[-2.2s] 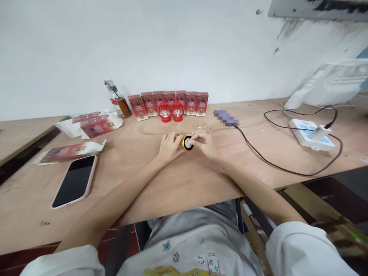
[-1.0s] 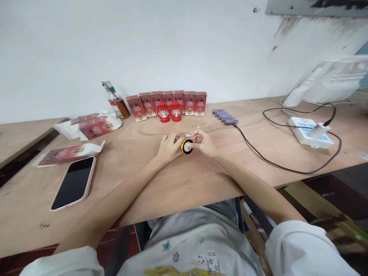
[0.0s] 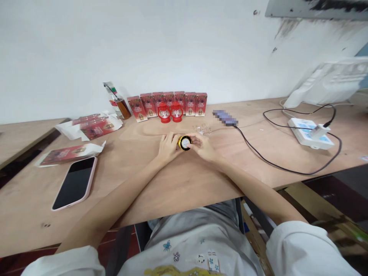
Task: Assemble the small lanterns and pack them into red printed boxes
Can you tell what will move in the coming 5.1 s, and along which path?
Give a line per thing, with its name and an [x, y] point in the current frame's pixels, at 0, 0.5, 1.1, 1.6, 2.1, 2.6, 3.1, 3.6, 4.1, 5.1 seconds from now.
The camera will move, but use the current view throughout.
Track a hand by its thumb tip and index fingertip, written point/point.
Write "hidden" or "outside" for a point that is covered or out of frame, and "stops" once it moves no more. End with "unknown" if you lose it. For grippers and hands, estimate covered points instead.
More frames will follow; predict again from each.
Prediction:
small gold lantern: [183, 143] [184, 143] [184, 143] [184, 142] [184, 135] [182, 134] [181, 138] [185, 133] [175, 133] [173, 133]
left hand: [187, 147]/[182, 137] [187, 149]/[182, 137] [187, 148]/[182, 137] [184, 145]/[182, 136] [179, 141]/[173, 127] [180, 142]/[174, 128] [181, 144]/[175, 127] [181, 144]/[184, 138] [174, 131]/[176, 133] [171, 130]/[173, 131]
right hand: [187, 146]/[185, 137] [189, 145]/[185, 138] [188, 146]/[185, 138] [183, 152]/[183, 134] [188, 142]/[194, 132] [191, 135]/[191, 137] [186, 141]/[183, 146] [188, 138]/[184, 142] [191, 135]/[190, 137] [195, 140]/[192, 133]

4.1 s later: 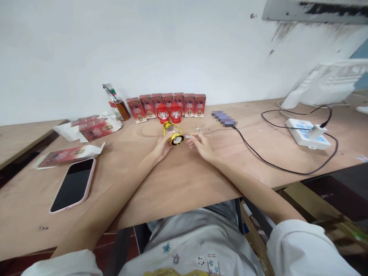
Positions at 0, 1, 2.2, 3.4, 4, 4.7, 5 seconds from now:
right hand: [190, 136]/[189, 138] [194, 141]/[191, 134] [188, 147]/[185, 145] stops

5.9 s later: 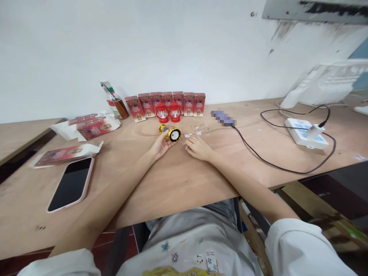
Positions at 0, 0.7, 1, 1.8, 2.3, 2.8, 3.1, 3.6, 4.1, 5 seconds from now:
small gold lantern: [171, 133] [172, 134] [171, 134] [176, 136] [176, 137] [176, 136] [176, 135] [174, 134] [179, 138] [178, 138]
left hand: [168, 131]/[172, 131] [169, 130]/[172, 131] [168, 131]/[172, 131] [173, 133]/[177, 134] [174, 133]/[177, 134] [173, 132]/[176, 133] [172, 132]/[176, 134] [169, 131]/[175, 133] [176, 134]/[181, 136] [178, 136]/[181, 136]
right hand: [186, 148]/[184, 146] [186, 147]/[185, 146] [186, 147]/[186, 147] [188, 141]/[182, 139] [188, 141]/[184, 142] [188, 141]/[182, 142] [188, 140]/[184, 142] [188, 141]/[182, 141] [186, 147]/[179, 148] [186, 145]/[181, 143]

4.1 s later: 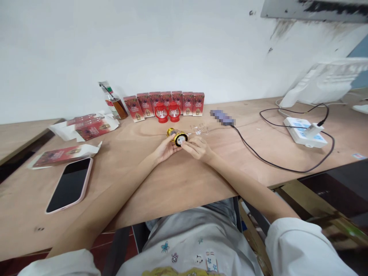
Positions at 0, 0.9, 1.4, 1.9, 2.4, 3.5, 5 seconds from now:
left hand: [175, 134]/[180, 136] [177, 135]/[181, 136] [177, 136]/[180, 136] [179, 137]/[180, 135] [179, 138]/[181, 134] [184, 147]/[180, 136] [178, 139]/[177, 135]
right hand: [186, 147]/[178, 147] [186, 144]/[181, 143] [184, 143]/[185, 136] [183, 144]/[182, 140] [183, 144]/[183, 142] [202, 136]/[197, 130] [207, 131]/[204, 127]

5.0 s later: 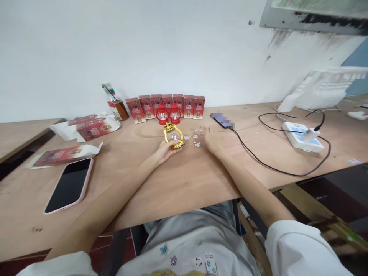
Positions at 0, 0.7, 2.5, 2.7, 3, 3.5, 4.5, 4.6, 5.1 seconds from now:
small gold lantern: [174, 137] [183, 139] [187, 146] [188, 147] [188, 145] [187, 144] [184, 140] [184, 139] [182, 141]
left hand: [179, 141]/[178, 137] [179, 143]/[179, 138] [183, 149]/[185, 142] [184, 150]/[185, 143] [183, 149]/[184, 141] [182, 148]/[184, 141] [185, 149]/[182, 141] [186, 150]/[181, 142] [170, 153]/[165, 141]
right hand: [207, 134]/[204, 129] [212, 121]/[214, 131] [200, 131]/[208, 140] unknown

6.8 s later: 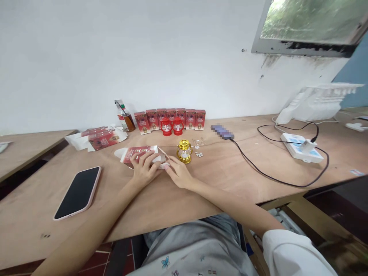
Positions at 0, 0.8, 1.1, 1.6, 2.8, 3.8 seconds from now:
red printed box: [141, 156] [152, 157] [156, 155] [158, 155] [161, 156] [151, 162]
left hand: [163, 163]/[160, 164] [166, 165]/[167, 164] [169, 169]/[170, 167] [166, 167]/[165, 159] [162, 169]/[166, 162] [161, 168]/[160, 161]
right hand: [164, 166]/[161, 166] [170, 167]/[164, 161] [174, 166]/[167, 167] [177, 162]/[168, 160] [177, 167]/[164, 161] [171, 164]/[166, 162]

